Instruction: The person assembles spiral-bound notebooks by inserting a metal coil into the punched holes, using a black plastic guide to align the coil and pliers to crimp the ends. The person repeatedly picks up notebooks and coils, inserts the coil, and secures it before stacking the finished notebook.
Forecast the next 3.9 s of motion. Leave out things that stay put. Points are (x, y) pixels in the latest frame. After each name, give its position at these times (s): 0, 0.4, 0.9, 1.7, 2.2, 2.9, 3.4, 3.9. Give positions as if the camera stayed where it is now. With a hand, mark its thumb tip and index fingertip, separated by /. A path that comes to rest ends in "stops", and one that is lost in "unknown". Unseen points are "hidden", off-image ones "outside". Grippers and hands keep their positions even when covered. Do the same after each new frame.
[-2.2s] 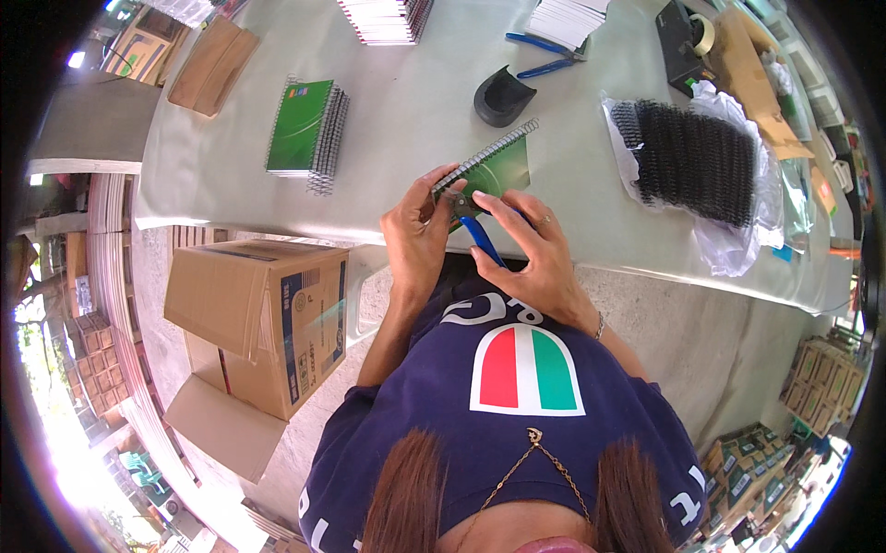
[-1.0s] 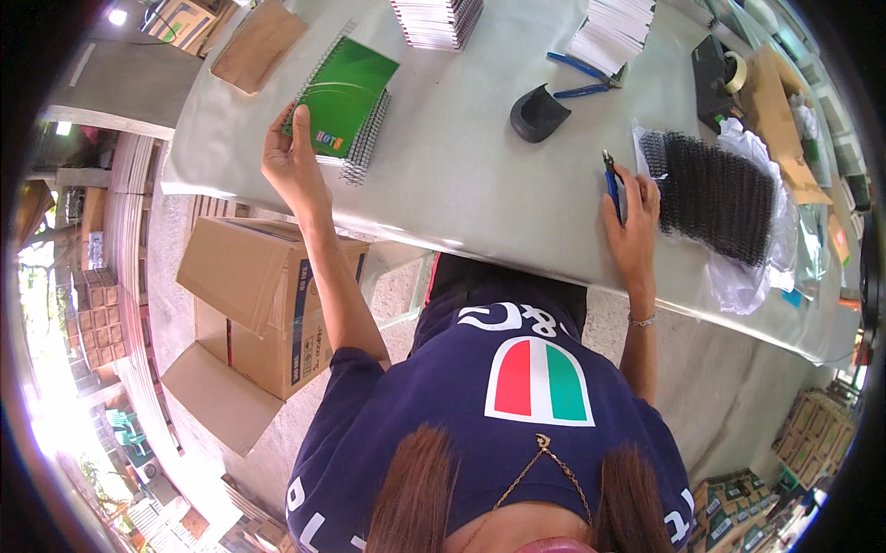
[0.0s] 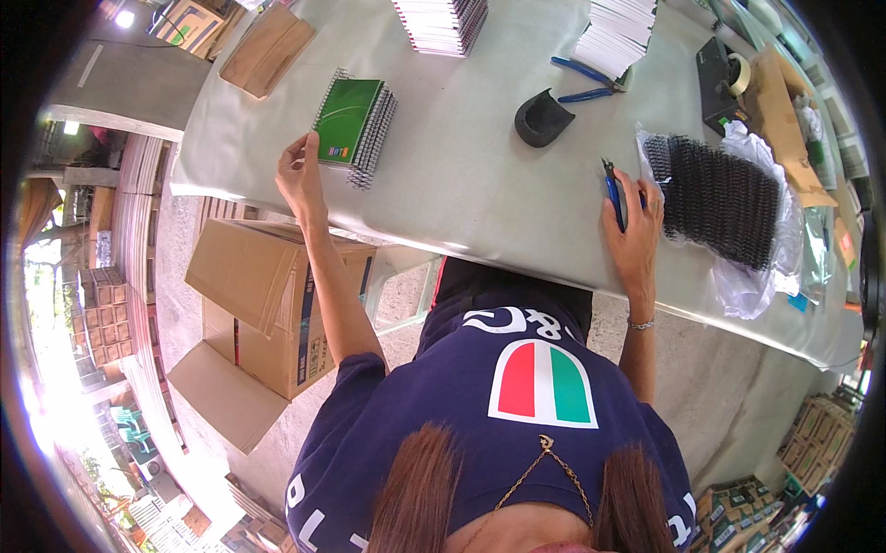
blue-handled pliers: (615, 191) (615, 191) (613, 192) (606, 192) (601, 182) stops
left hand: (313, 133)/(307, 137) (392, 103)/(326, 71) (395, 110)/(334, 66) (449, 289)/(457, 289) (436, 312)/(449, 298) (462, 292)/(475, 273) (461, 289)/(474, 266) (455, 291)/(469, 263)
right hand: (610, 204)/(620, 172) (610, 205)/(621, 173) (608, 206)/(620, 174) (600, 205)/(612, 174) (588, 202)/(606, 170) stops

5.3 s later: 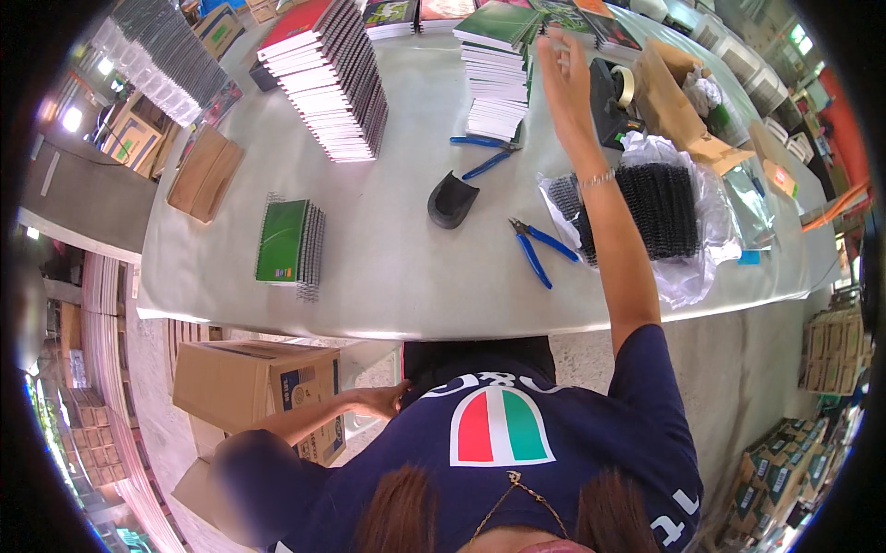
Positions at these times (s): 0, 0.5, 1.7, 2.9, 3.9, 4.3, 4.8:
green spiral notebook: (496, 24) (511, 25) (472, 227) (455, 264) (457, 259) (457, 255) (458, 252)
black spiral coil: hidden hidden hidden (662, 235) (529, 253) (528, 254) (526, 262)
left hand: (406, 425)/(409, 382) (393, 425)/(405, 386) (452, 233)/(476, 182) (501, 267)/(470, 251) (501, 270)/(475, 254) (503, 270)/(476, 248) (499, 266)/(475, 244)
right hand: (535, 45)/(549, 38) (509, 27)/(516, 25) (504, 226)/(489, 207) (654, 235)/(664, 231) (513, 259)/(518, 248) stops

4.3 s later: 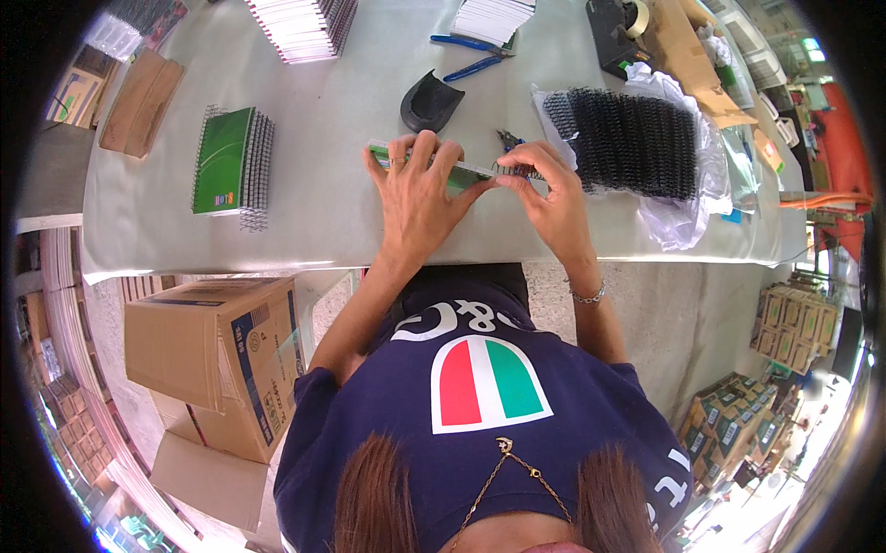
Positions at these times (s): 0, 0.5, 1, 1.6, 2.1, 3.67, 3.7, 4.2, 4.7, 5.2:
green spiral notebook: (433, 167) (434, 164) (439, 169) (400, 174) (389, 176) (378, 174) (375, 174) (392, 175) stops
black curved plastic guide: (431, 102) (431, 102) (431, 102) (431, 102) (479, 176) (428, 175) (427, 191) (430, 137) (417, 151) (389, 147)
black spiral coil: (521, 171) (516, 180) (500, 159) (494, 211) (484, 201) (475, 208) (475, 215) (460, 201) (451, 195) (430, 184)
left hand: (486, 186)/(457, 160) (482, 182)/(456, 156) (463, 168)/(436, 129) (420, 187)/(371, 142) (421, 186)/(359, 148) (415, 189)/(364, 148) (415, 189)/(362, 146) (421, 191)/(358, 135) stops
right hand: (503, 177)/(505, 161) (506, 179)/(504, 167) (494, 170)/(500, 156) (454, 155)/(460, 131) (520, 180)/(493, 177) (469, 180)/(456, 184) (465, 180)/(453, 183) (453, 129)/(434, 146) (428, 164)/(430, 163) (413, 166)/(409, 161)

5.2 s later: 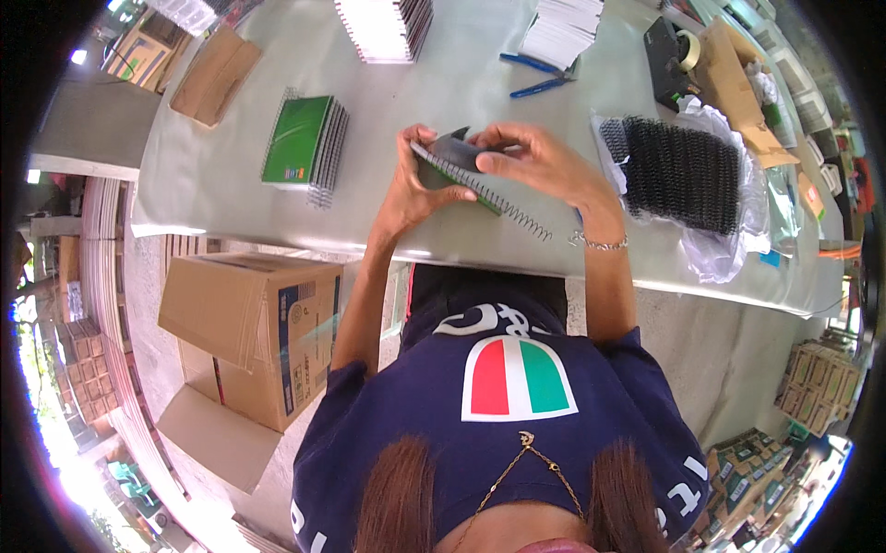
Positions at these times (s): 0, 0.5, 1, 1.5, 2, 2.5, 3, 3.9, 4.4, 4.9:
green spiral notebook: (454, 180) (466, 184) (497, 172) (495, 173) (499, 166) (500, 162) (384, 121) (295, 156) (299, 144) (299, 144)
blue-handled pliers: (582, 223) (582, 223) (578, 188) (516, 204) (474, 209) (476, 217) (570, 178) stops
black curved plastic guide: (458, 151) (486, 128) (521, 127) stops
black spiral coil: (489, 194) (483, 182) (509, 159) (509, 160) (508, 151) (505, 143) (377, 87) hidden hidden hidden
left hand: (477, 201)/(428, 134) (474, 187)/(432, 134) (460, 165)/(453, 157) (468, 168)/(456, 156) (452, 175)/(458, 159) (451, 181)/(457, 158) (345, 137)/(336, 121) (309, 98)/(332, 95) (322, 100)/(341, 95) (327, 97)/(342, 98)
right hand: (477, 171)/(473, 168) (482, 149)/(491, 131) (571, 209)/(600, 175) (504, 228)/(531, 179) (475, 232)/(490, 184) (469, 236)/(472, 214) (555, 196)/(576, 169) (570, 191)/(594, 163) (570, 190)/(594, 162) (572, 184)/(592, 159)

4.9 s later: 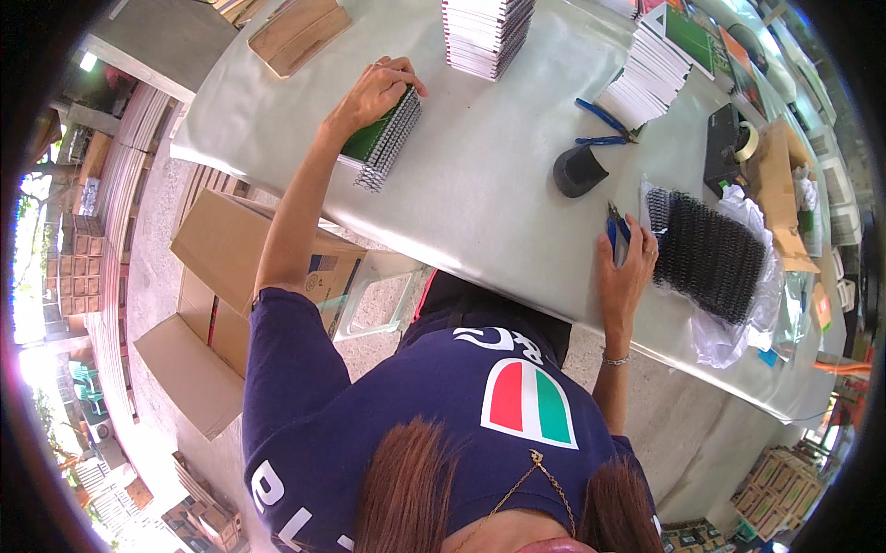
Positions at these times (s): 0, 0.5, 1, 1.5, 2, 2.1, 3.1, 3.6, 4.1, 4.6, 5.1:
green notebook: (689, 39) (694, 39) (687, 66) (544, 196) (526, 213) (524, 215) (524, 217) (528, 217) (527, 217) (526, 214) (530, 207)
black spiral coil: hidden hidden hidden hidden (718, 284) (717, 282) (740, 280) (730, 266) (590, 248) (588, 246) (585, 227)
left hand: (404, 84)/(417, 90) (407, 77)/(423, 76) (551, 98)/(587, 74) (532, 183)/(540, 177) (554, 245)/(538, 210) (561, 246)/(537, 211) (561, 242)/(540, 215) (562, 240)/(544, 216) (558, 243)/(545, 217) (562, 244)/(546, 215) (545, 215)/(533, 170)
right hand: (609, 235)/(633, 216) (711, 63)/(704, 70) (704, 108)/(712, 97) (707, 245)/(722, 243) (702, 283)/(715, 279) (702, 283)/(714, 280) (734, 283)/(744, 279) (732, 277)/(740, 257) (578, 252)/(586, 236) (576, 252)/(582, 237) (583, 233)/(589, 224)

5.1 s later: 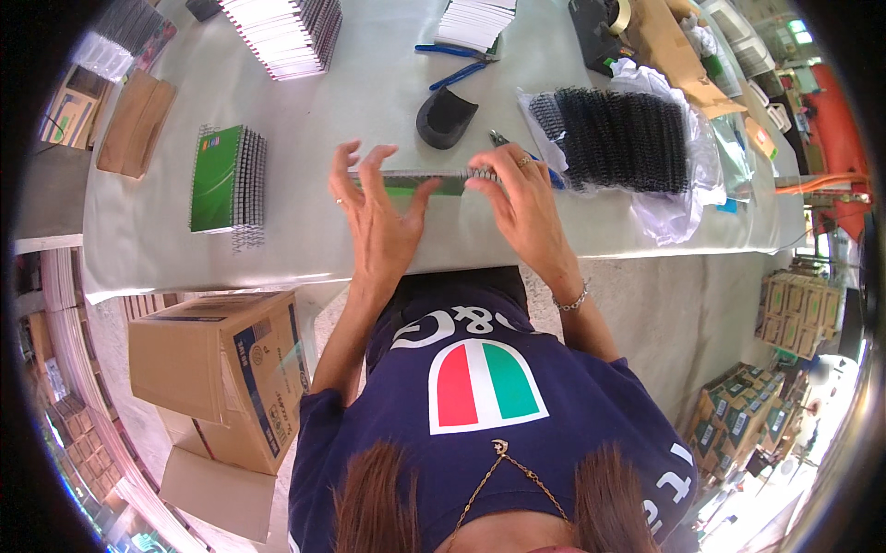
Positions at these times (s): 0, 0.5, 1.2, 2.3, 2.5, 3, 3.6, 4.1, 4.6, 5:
green notebook: (407, 182) (390, 184) (385, 183) (382, 180) (379, 175) (376, 180) (378, 186) (376, 186) (357, 180) (353, 180)
black curved plastic guide: (446, 118) (446, 118) (424, 128) (430, 166) (432, 168) (422, 179) (411, 162) (396, 168) (386, 180) (372, 167)
black spiral coil: (475, 173) (485, 190) (482, 197) (472, 217) (465, 218) (454, 204) (443, 207) (449, 209) (447, 217) (427, 204)
left hand: (429, 181)/(392, 145) (403, 191)/(354, 161) (406, 193)/(348, 147) (403, 194)/(347, 146) (407, 192)/(334, 130) (405, 200)/(330, 129) (404, 203)/(337, 132) (406, 207)/(343, 134) stops
right hand: (475, 181)/(478, 168) (471, 132)/(462, 108) (442, 162)/(432, 127) (441, 186)/(450, 173) (452, 195)/(454, 181) (455, 190)/(444, 180) (439, 185)/(442, 177) (414, 195)/(427, 171) (403, 209)/(415, 179) (392, 206)/(407, 174)

